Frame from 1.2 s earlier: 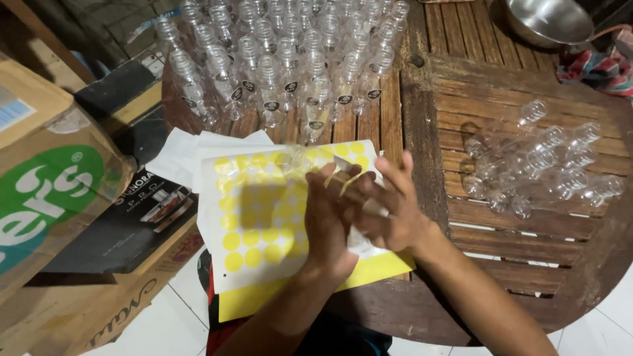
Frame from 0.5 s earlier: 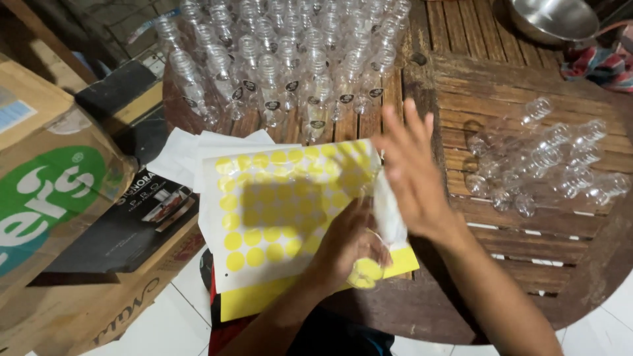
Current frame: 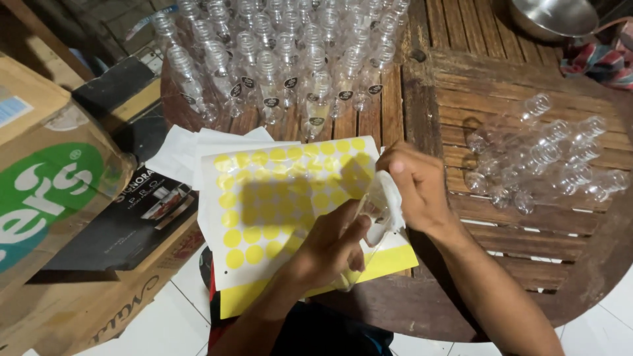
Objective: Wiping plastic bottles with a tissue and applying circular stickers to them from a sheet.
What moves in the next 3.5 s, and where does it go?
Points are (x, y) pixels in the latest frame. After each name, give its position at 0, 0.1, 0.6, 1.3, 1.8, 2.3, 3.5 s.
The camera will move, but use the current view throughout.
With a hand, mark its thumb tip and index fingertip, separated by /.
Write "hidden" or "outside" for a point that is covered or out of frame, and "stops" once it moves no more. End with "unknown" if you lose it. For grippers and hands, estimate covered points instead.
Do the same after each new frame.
clear plastic bottle: (358, 242) (353, 224) (349, 247) (340, 193) (333, 209) (333, 203) (350, 243)
crumpled white tissue: (386, 203) (377, 205) (381, 219) (377, 189) (387, 191) (325, 230) (361, 204)
left hand: (369, 219)/(378, 212) (370, 223)/(366, 202) (353, 224)/(373, 228) (338, 232)/(321, 176) (308, 193)/(293, 154) (310, 177)/(329, 165) (346, 210)/(350, 186)
right hand: (396, 166)/(378, 183) (388, 177)/(367, 187) (382, 188)/(373, 199) (392, 160)/(375, 175) (410, 159)/(374, 163) (329, 249)/(330, 238) (385, 203)/(352, 176)

